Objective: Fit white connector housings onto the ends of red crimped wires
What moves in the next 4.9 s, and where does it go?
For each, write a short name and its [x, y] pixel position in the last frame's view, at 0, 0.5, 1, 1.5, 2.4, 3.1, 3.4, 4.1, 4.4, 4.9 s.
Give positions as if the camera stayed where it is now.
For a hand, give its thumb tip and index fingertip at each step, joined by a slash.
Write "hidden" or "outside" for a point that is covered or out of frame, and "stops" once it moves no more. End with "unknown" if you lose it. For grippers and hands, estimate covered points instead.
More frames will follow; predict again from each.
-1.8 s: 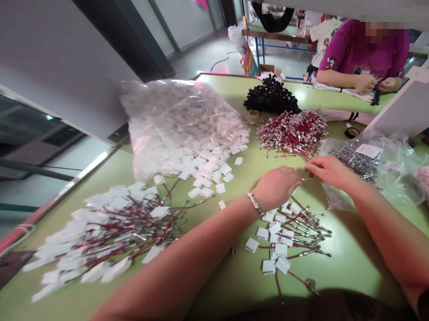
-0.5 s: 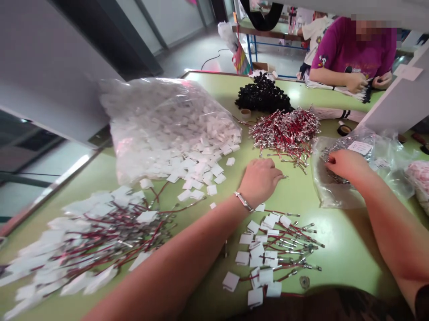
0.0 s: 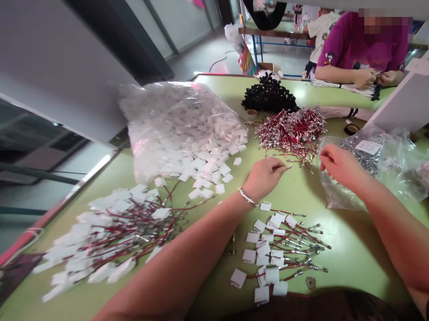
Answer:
white connector housing: [237, 161] [237, 161] [237, 161] [237, 161] [237, 161] [237, 161] [237, 161] [237, 161] [249, 160] [273, 157]
red crimped wire: [286, 169] [290, 176] [292, 174] [288, 177] [286, 175] [294, 169] [293, 170] [295, 176] [306, 165] [298, 162]
left hand: [286, 169]/[285, 174] [289, 162]/[288, 167] [291, 170]/[289, 169] [287, 170]/[285, 169] [294, 163]/[291, 168] [294, 170]/[295, 175] [293, 170]/[293, 176] [295, 178]/[289, 175] [247, 160]/[240, 161] [280, 158]/[277, 158]
right hand: [322, 159]/[318, 159] [290, 174]/[293, 184] [294, 174]/[297, 183] [300, 174]/[303, 181] [292, 175]/[288, 179] [301, 168]/[302, 168] [299, 170]/[300, 169] [296, 178]/[297, 177] [307, 168]/[306, 168] [304, 168]/[303, 174]

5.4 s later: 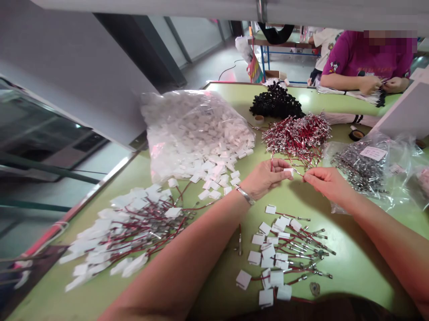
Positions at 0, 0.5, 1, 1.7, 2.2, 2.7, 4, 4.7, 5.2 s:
white connector housing: [289, 172] [293, 187] [293, 186] [286, 206] stops
red crimped wire: [300, 175] [303, 188] [301, 187] [305, 218] stops
white connector housing: hidden hidden hidden hidden hidden hidden [262, 174] [277, 174] [289, 174]
red crimped wire: hidden hidden hidden hidden [290, 170] [299, 174] [298, 170] [300, 182] [301, 174]
left hand: [294, 173]/[291, 169] [295, 192]/[294, 184] [297, 192]/[295, 187] [278, 156]/[284, 164] [292, 172]/[292, 176] [298, 178]/[298, 184] [262, 177]/[269, 175] [299, 184]/[301, 184] [289, 173]/[286, 168]
right hand: [304, 177]/[304, 187] [303, 185]/[309, 195] [302, 186]/[306, 195] [337, 163]/[337, 167] [343, 177]/[341, 179] [303, 179]/[299, 180] [315, 169]/[313, 175] [306, 185]/[300, 188] [306, 178]/[305, 187]

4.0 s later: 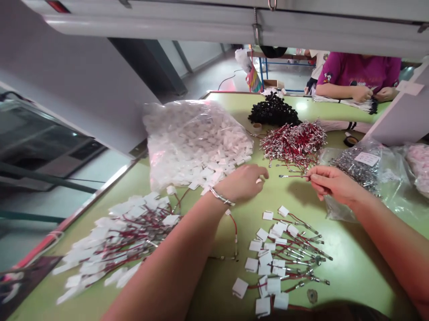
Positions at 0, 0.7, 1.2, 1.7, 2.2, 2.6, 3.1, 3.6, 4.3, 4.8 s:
white connector housing: [259, 180] [274, 180] [286, 180] [289, 185] [292, 192] [291, 197] [278, 219] stops
red crimped wire: [294, 176] [296, 187] [298, 180] [297, 187] [297, 192] [304, 204] [299, 221] stops
left hand: [260, 183]/[266, 181] [295, 190]/[298, 189] [286, 179]/[283, 175] [292, 185]/[290, 181] [295, 191]/[294, 190] [293, 203]/[293, 202] [288, 200]/[285, 205] [292, 185]/[292, 190] [283, 177]/[290, 169] [292, 188]/[295, 193]
right hand: [310, 175]/[309, 180] [302, 191]/[297, 194] [303, 183]/[302, 192] [303, 188]/[312, 199] [298, 193]/[305, 203] [307, 186]/[311, 195] [305, 185]/[304, 187] [328, 174]/[328, 179] [337, 182]/[340, 183] [327, 172]/[325, 175]

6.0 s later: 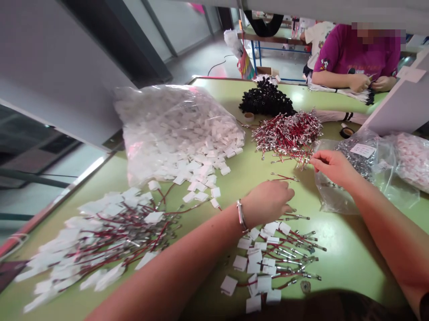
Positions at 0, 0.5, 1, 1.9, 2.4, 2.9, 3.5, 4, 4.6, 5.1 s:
white connector housing: hidden hidden hidden hidden [270, 169] [281, 172] [289, 179] [280, 193] [279, 216] [279, 216]
red crimped wire: hidden hidden hidden [294, 168] [292, 173] [289, 178] [296, 181] [290, 193] [297, 215] [297, 215]
left hand: [290, 207]/[284, 204] [296, 184]/[303, 169] [280, 183]/[288, 186] [229, 171]/[235, 170] [271, 165]/[272, 170] [279, 172]/[284, 167] [286, 180]/[290, 176] [255, 146]/[258, 142] [238, 158]/[239, 153] [243, 161]/[250, 155]
right hand: [311, 161]/[313, 167] [299, 180]/[303, 188] [292, 177]/[275, 165] [302, 173]/[298, 176] [296, 176]/[298, 186] [294, 181]/[297, 191] [293, 183]/[301, 191] [288, 194]/[294, 203] [286, 178]/[287, 181] [297, 178]/[291, 176]

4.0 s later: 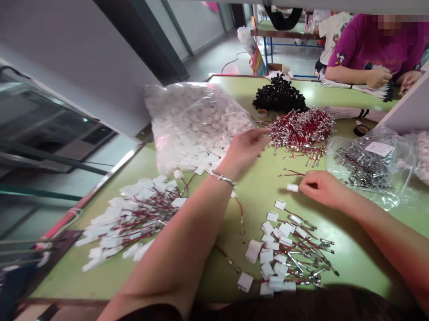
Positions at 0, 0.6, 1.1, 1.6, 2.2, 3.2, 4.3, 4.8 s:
white connector housing: [292, 187] [291, 209] stops
red crimped wire: [301, 188] [308, 210] stops
red crimped wire: [293, 171] [288, 173] [299, 169] [301, 169] [300, 171] [302, 189] [303, 173] [315, 204]
left hand: [271, 140]/[272, 136] [252, 152]/[252, 147] [257, 155]/[263, 150] [289, 158]/[288, 160] [294, 164]/[293, 160] [294, 186]/[292, 191] [300, 174]/[297, 185] [313, 202]/[305, 206]
right hand: [299, 189]/[305, 198] [297, 173]/[298, 176] [308, 174]/[302, 171] [307, 172]/[303, 173] [304, 172]/[302, 177] [344, 182]/[345, 182] [309, 173]/[306, 177] [335, 172]/[333, 176]

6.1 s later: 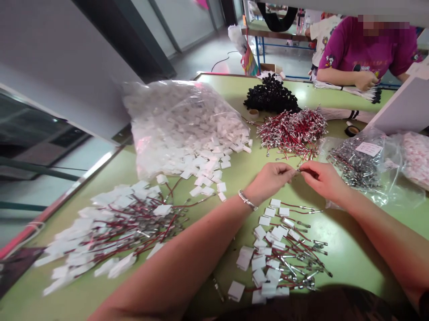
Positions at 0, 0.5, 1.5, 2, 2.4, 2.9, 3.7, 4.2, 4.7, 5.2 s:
red crimped wire: [298, 170] [296, 181] [303, 167] [299, 164] [299, 168] [300, 174] [301, 180] [300, 180] [302, 176] [300, 177]
white connector housing: hidden hidden [284, 161] [284, 162] [285, 164] [289, 167] [291, 173] stops
left hand: [295, 172]/[295, 180] [298, 184]/[296, 184] [284, 162]/[288, 158] [283, 163]/[287, 160] [284, 163]/[289, 161] [288, 167]/[291, 166] [291, 172]/[291, 172] [291, 173]/[291, 172] [295, 176]/[293, 175] [295, 174]/[291, 175]
right hand: [302, 174]/[299, 176] [298, 185]/[303, 189] [304, 171]/[299, 169] [305, 169]/[302, 171] [304, 172]/[304, 179] [306, 175]/[307, 183] [305, 183]/[309, 191] [301, 182]/[312, 190] [305, 174]/[314, 183] [302, 179]/[312, 186]

